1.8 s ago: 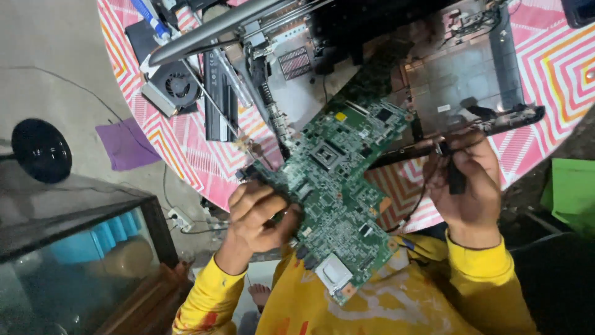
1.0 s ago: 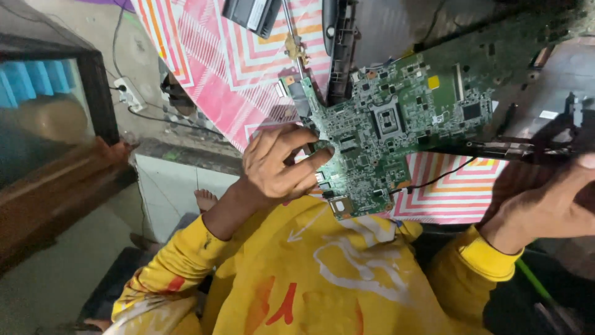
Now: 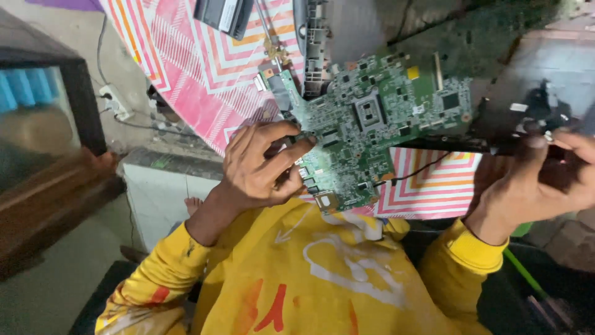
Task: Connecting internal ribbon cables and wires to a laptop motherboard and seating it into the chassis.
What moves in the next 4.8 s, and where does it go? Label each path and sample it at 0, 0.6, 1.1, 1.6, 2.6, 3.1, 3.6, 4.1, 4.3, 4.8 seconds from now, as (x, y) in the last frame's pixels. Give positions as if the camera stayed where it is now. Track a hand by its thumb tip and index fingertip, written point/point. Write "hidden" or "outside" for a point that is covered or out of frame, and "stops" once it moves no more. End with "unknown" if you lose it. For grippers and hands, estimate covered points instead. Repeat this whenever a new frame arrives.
green laptop motherboard: (364, 128) (379, 119) (379, 123) (373, 125) (374, 132) (374, 133) (393, 130) (395, 126) (401, 122) (419, 124)
short black ribbon cable with connector: (550, 138) (566, 163) (467, 188) (461, 212) hidden hidden (454, 251) (445, 201) (449, 209) (452, 248)
left hand: (291, 156)/(309, 139) (318, 181)/(338, 159) (344, 186)/(363, 176) (355, 193)/(370, 187) (356, 208)/(379, 198) (361, 227)/(378, 199) (330, 244)/(377, 208) (338, 217)/(363, 163) (343, 229)/(359, 157) (351, 241)/(383, 169)
right hand: (538, 138)/(561, 139) (580, 166)/(593, 157) (456, 193)/(476, 186) (447, 212)/(462, 207) (378, 238)/(381, 209) (415, 227)/(396, 191) (406, 220)/(426, 217) (384, 197)/(400, 177) (390, 184)/(404, 171) (405, 184)/(413, 179)

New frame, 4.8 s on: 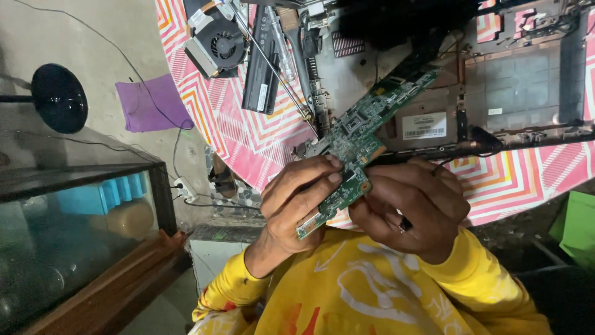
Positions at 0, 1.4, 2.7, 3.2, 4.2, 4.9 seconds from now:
green laptop motherboard: (351, 146) (352, 145) (365, 160) (367, 156) (366, 153) (368, 148)
short black ribbon cable with connector: (403, 222) (402, 221) (457, 224) (443, 245) (417, 244) (414, 239)
left hand: (320, 218)/(342, 178) (342, 190)/(339, 171) (365, 220)/(371, 213) (366, 215)/(376, 200) (356, 221)/(359, 206) (361, 224)/(362, 211)
right hand: (361, 185)/(363, 181) (358, 181)/(370, 175) (416, 244)/(422, 231) (420, 240)/(425, 234) (392, 237)/(396, 231) (393, 234)/(400, 228)

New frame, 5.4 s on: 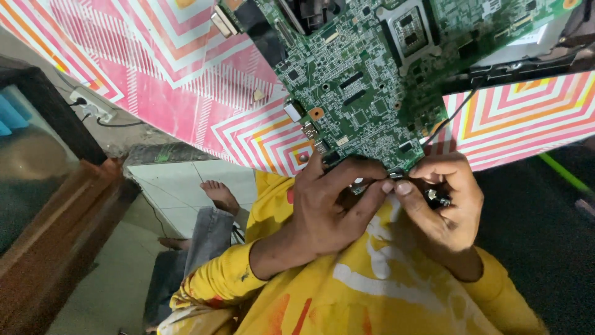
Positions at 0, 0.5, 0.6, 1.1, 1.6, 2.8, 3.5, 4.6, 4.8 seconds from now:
green laptop motherboard: (386, 61) (381, 59) (380, 58) (378, 57) (382, 64) (372, 64) stops
short black ribbon cable with connector: (434, 195) (438, 192) (437, 192) (433, 191) (434, 190) (434, 196) (431, 197) (425, 204) (425, 202)
left hand: (382, 184)/(380, 177) (383, 185)/(380, 179) (380, 184)/(378, 180) (378, 178)/(374, 175) (376, 181)/(369, 171) (379, 187)/(362, 173) (375, 186)/(362, 172) (388, 199)/(353, 175) (384, 201)/(357, 177)
right hand: (401, 185)/(417, 171) (398, 180)/(418, 168) (397, 181)/(416, 168) (392, 177)/(412, 163) (396, 181)/(420, 174) (395, 189)/(404, 182) (390, 195)/(399, 189) (389, 199)/(392, 189) (389, 193)/(399, 181)

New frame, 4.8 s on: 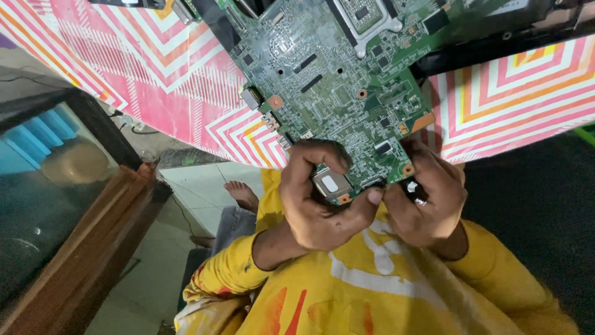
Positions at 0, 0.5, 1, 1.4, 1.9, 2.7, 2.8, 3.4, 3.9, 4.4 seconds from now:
green laptop motherboard: (346, 48) (348, 49) (346, 53) (343, 49) (352, 48) (480, 66) (458, 83) (428, 98) (428, 102) (442, 62)
short black ribbon cable with connector: (415, 190) (425, 188) (436, 178) outside outside outside outside outside outside outside
left hand: (367, 189)/(336, 166) (359, 195)/(337, 168) (368, 196)/(336, 171) (354, 183)/(329, 147) (334, 191)/(334, 162) (177, 281)/(213, 207) (181, 281)/(209, 214) (160, 152)/(210, 160) (278, 75)/(252, 93) (400, 21)/outside
right hand: (378, 182)/(388, 170) (384, 188)/(393, 171) (401, 171)/(404, 149) (541, 50)/(576, 38) outside outside outside outside outside outside

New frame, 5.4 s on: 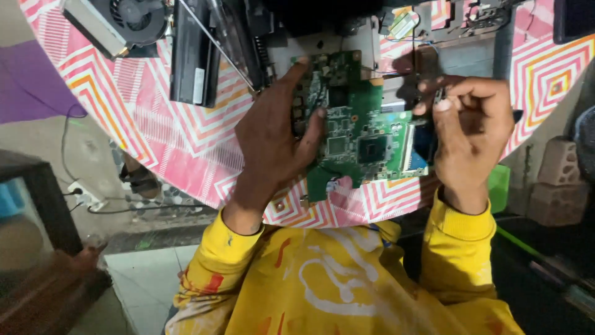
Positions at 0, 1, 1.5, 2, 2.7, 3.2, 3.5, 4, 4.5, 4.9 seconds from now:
green laptop motherboard: (367, 135) (367, 133) (369, 132) (365, 134) (354, 133) (365, 131) (365, 130) (360, 136) (348, 134) (346, 135)
short black ribbon cable with connector: (437, 100) hidden hidden (404, 88) (375, 64) (372, 64) (369, 64) (366, 65) (374, 70) (369, 78)
left hand: (322, 112)/(306, 64) (323, 108)/(307, 63) (324, 107)/(306, 62) (326, 107)/(303, 62) (339, 73)/(325, 36) (343, 79)/(328, 45) (344, 77)/(331, 46) (336, 84)/(329, 59) (328, 87)/(322, 62) (328, 81)/(318, 63)

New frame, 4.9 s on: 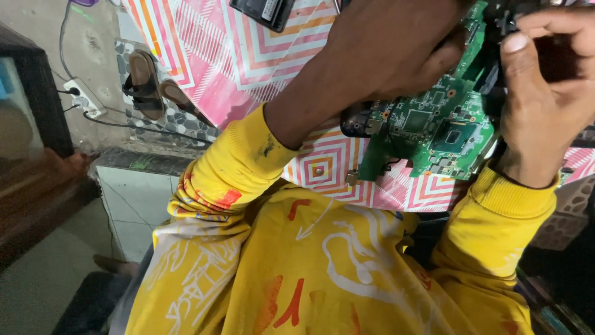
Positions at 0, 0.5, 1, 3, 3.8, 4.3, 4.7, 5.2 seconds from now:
green laptop motherboard: (446, 112) (443, 113) (441, 112) hidden (470, 119) (470, 120) (472, 122) (473, 126)
short black ribbon cable with connector: (497, 51) (468, 59) (460, 65) (468, 72) (502, 53) (505, 51) (517, 70) (507, 60)
left hand: (456, 38)/(455, 8) (450, 39)/(451, 9) (462, 34)/(451, 23) unknown
right hand: (512, 33)/(528, 23) (486, 45)/(497, 44) (478, 50)/(488, 45) (528, 36)/(534, 23) (512, 62)/(542, 36) (515, 58)/(525, 45) (531, 54)/(542, 42) (512, 65)/(518, 56)

